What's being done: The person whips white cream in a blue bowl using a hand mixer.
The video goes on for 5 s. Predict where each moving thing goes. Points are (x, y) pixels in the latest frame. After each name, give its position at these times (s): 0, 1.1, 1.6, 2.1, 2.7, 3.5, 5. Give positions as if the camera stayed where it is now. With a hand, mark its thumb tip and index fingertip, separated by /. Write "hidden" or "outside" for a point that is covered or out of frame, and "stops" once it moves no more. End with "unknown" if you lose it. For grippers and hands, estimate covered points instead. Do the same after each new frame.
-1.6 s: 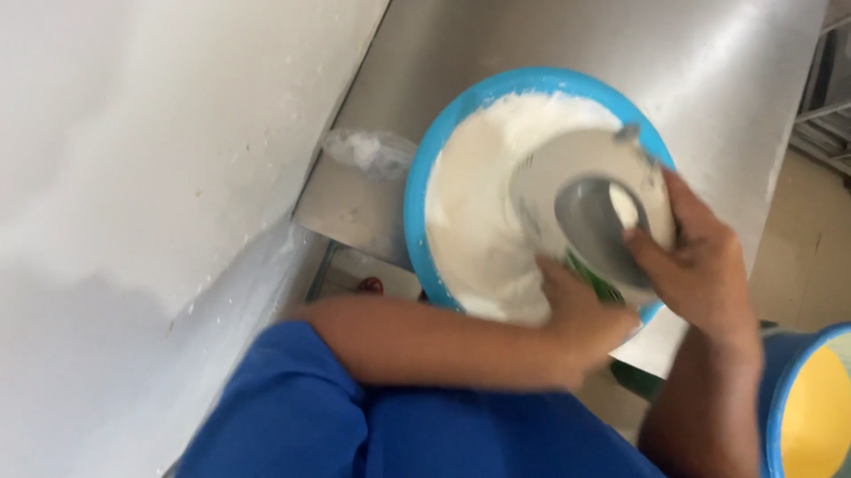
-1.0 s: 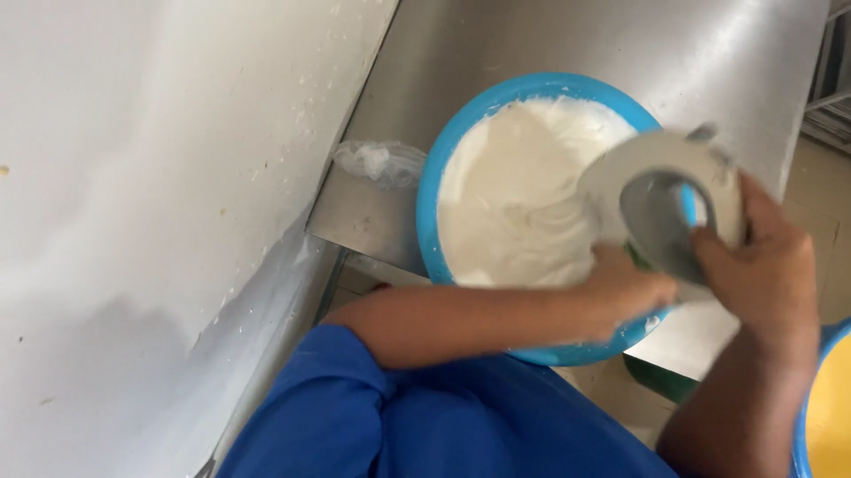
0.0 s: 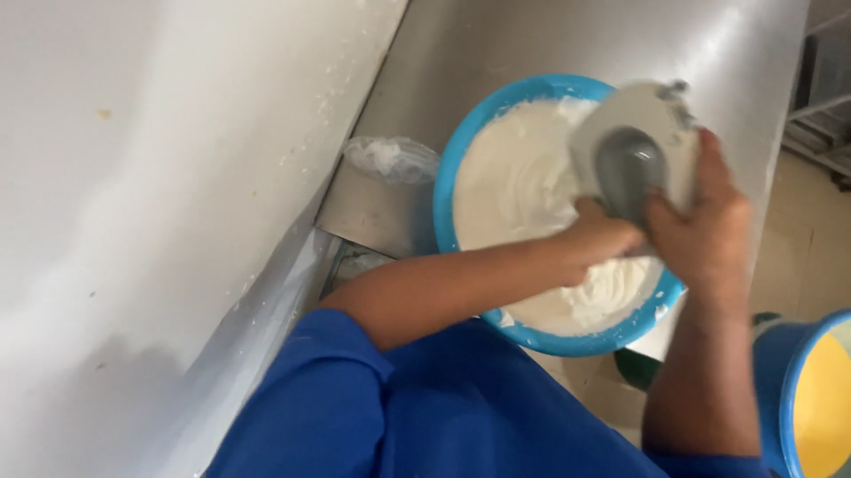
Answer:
white and grey electric hand mixer: (633, 159) (632, 149) (680, 268) (719, 185) (690, 167) (653, 145) (694, 262)
blue bowl of white cream: (565, 215) (536, 218) (556, 214) (565, 210) (587, 207) (587, 212) (627, 211)
left hand: (642, 256)/(610, 231) (464, 226)/(423, 183) (476, 151)/(459, 114) (492, 135)/(475, 99) (486, 157)/(447, 128) (488, 144)/(459, 122) (713, 360)/(700, 331)
right hand: (664, 202)/(702, 139) (658, 164)/(674, 120) (709, 284)/(719, 298) (741, 179)/(744, 172) (726, 175)/(749, 139) (672, 179)/(707, 122) (725, 292)/(754, 245)

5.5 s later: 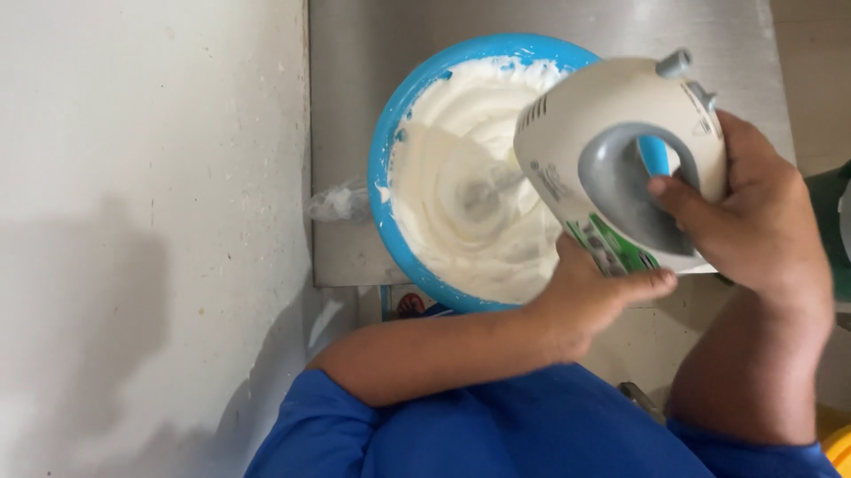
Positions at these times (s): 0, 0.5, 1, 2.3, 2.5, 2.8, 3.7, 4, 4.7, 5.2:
white and grey electric hand mixer: (620, 162) (695, 127) (563, 130) (631, 73) (569, 77) (562, 186) (684, 100) (573, 121) (625, 133) (576, 113)
blue bowl of white cream: (505, 175) (505, 175) (505, 175) (551, 176) (536, 186) (540, 185) (556, 182) (547, 160) (551, 153) (551, 153)
left hand: (673, 274)/(613, 225) (667, 256)/(672, 230) (593, 258)/(559, 209) (423, 136)/(401, 109) (423, 104)/(420, 87) (436, 79)/(437, 68) (444, 239)/(415, 209) (400, 179)/(417, 157) (646, 234)/(600, 197) (647, 161)/(582, 175)
right hand: (665, 187)/(690, 126) (721, 153)/(772, 89) (604, 144)/(625, 80) (668, 84)/(701, 32) (602, 102)/(608, 19) (607, 207)/(613, 128) (723, 110)/(747, 31) (612, 138)/(613, 54) (673, 145)/(687, 63) (626, 145)/(621, 54)

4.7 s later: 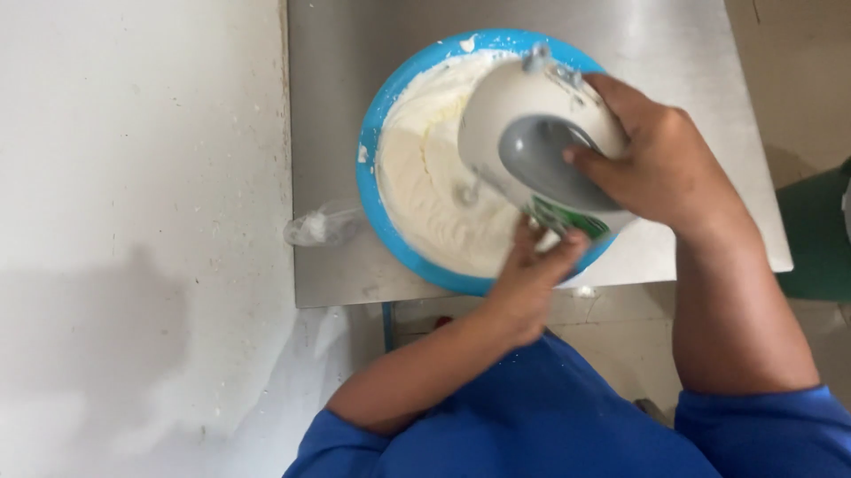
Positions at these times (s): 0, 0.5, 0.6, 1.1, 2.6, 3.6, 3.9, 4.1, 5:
white and grey electric hand mixer: (545, 143) (504, 128) (538, 169) (550, 155) (520, 69) (478, 100) (563, 150) (501, 130) (506, 84)
left hand: (573, 238)/(542, 205) (572, 168)/(526, 185) (604, 180)/(560, 201) (604, 170)/(591, 185) (556, 125)/(548, 138) (534, 160)/(513, 169) (511, 203)/(476, 160) (503, 145)/(449, 70) (496, 88)/(472, 25)
right hand: (583, 153)/(587, 77) (548, 155)/(534, 72) (571, 170)/(548, 92) (582, 152)/(550, 83) (542, 100)/(547, 24) (518, 129)/(511, 49) (594, 145)/(579, 78) (539, 149)/(509, 84) (531, 100)/(521, 31)

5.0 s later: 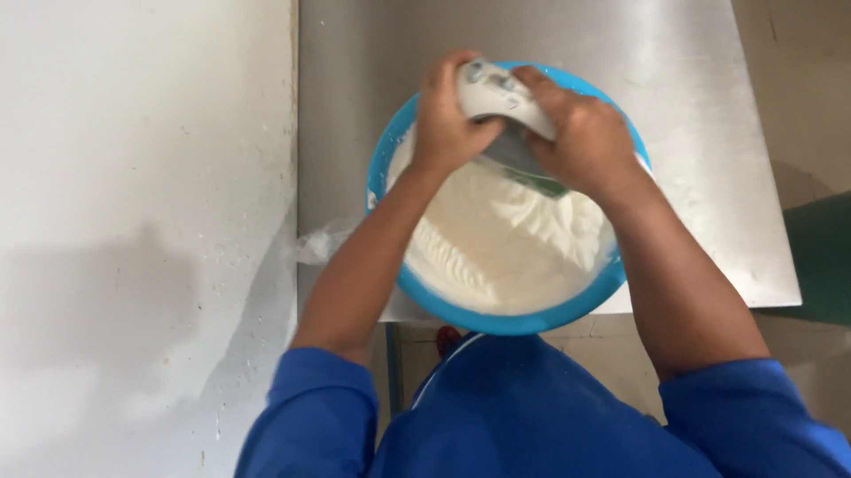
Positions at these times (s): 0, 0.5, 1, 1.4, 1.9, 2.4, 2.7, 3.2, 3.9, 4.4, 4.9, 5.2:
white and grey electric hand mixer: (509, 122) (513, 132) (512, 155) (496, 109) (446, 171) (479, 260) (602, 283) (681, 178) (529, 151) (499, 150) (565, 106) (541, 182)
left hand: (500, 124)/(476, 64) (507, 141)/(482, 74) (505, 148)/(453, 69) (489, 103)/(441, 12) (435, 160)/(363, 78) (472, 253)/(392, 177) (584, 273)/(533, 170) (676, 166)/(659, 39) (491, 150)/(412, 60) (383, 238)/(366, 219) (386, 172)/(380, 157) (389, 147)/(388, 135)
right hand: (534, 139)/(524, 74) (541, 152)/(527, 88) (543, 160)/(521, 103) (534, 117)/(516, 60) (471, 178)/(448, 121) (513, 276)/(482, 213) (623, 303)/(610, 230) (714, 192)/(730, 118) (570, 158)/(563, 93) (543, 162)/(541, 87) (595, 111)/(598, 61) (585, 183)/(575, 126)

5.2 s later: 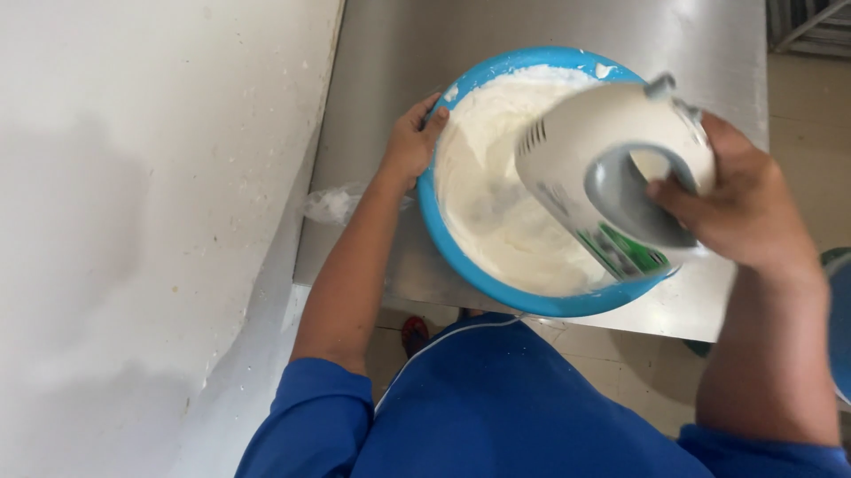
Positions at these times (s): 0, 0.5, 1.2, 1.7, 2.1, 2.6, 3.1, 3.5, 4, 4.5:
white and grey electric hand mixer: (614, 177) (647, 152) (701, 197) (579, 106) (681, 214) (590, 166) (583, 177) (623, 106) (608, 190) (595, 189)
left hand: (446, 107)/(441, 96) (448, 106)/(442, 94) (449, 107)/(442, 96) (448, 107)/(443, 98) (449, 107)/(443, 95) (585, 221)/(550, 212) (625, 194)/(577, 216) (629, 147)/(598, 160) (637, 212)/(606, 235) (640, 219)/(586, 234)
right hand: (663, 186)/(667, 127) (695, 163)/(707, 106) (748, 183)/(760, 128) (617, 123)/(629, 48) (727, 203)/(725, 143) (630, 162)/(648, 98) (612, 179)/(631, 114) (640, 143)/(700, 72) (644, 197)/(653, 120) (629, 203)/(639, 125)

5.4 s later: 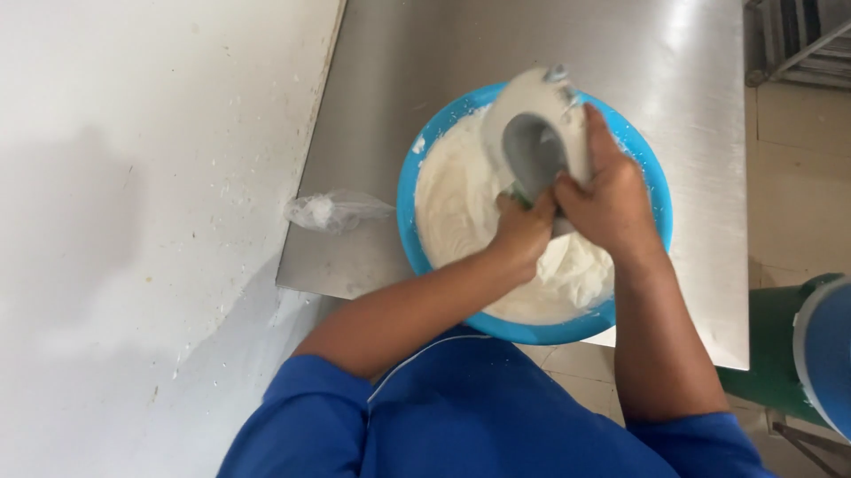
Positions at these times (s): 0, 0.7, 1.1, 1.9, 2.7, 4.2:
white and grey electric hand mixer: (537, 143) (610, 155) (583, 259) (655, 177) (647, 162) (658, 220)
blue bowl of white cream: (535, 212) (535, 212) (535, 212) (522, 214) (517, 205) (500, 208)
left hand: (559, 185)/(530, 198) (358, 262)/(347, 236) (591, 322)/(583, 299) (449, 309)/(397, 270) (390, 217)/(367, 202) (367, 203)/(355, 191)
right hand: (569, 183)/(594, 110) (634, 179)/(670, 104) (625, 283)/(654, 206) (684, 169)/(704, 128) (678, 169)/(686, 121) (693, 210)/(688, 215)

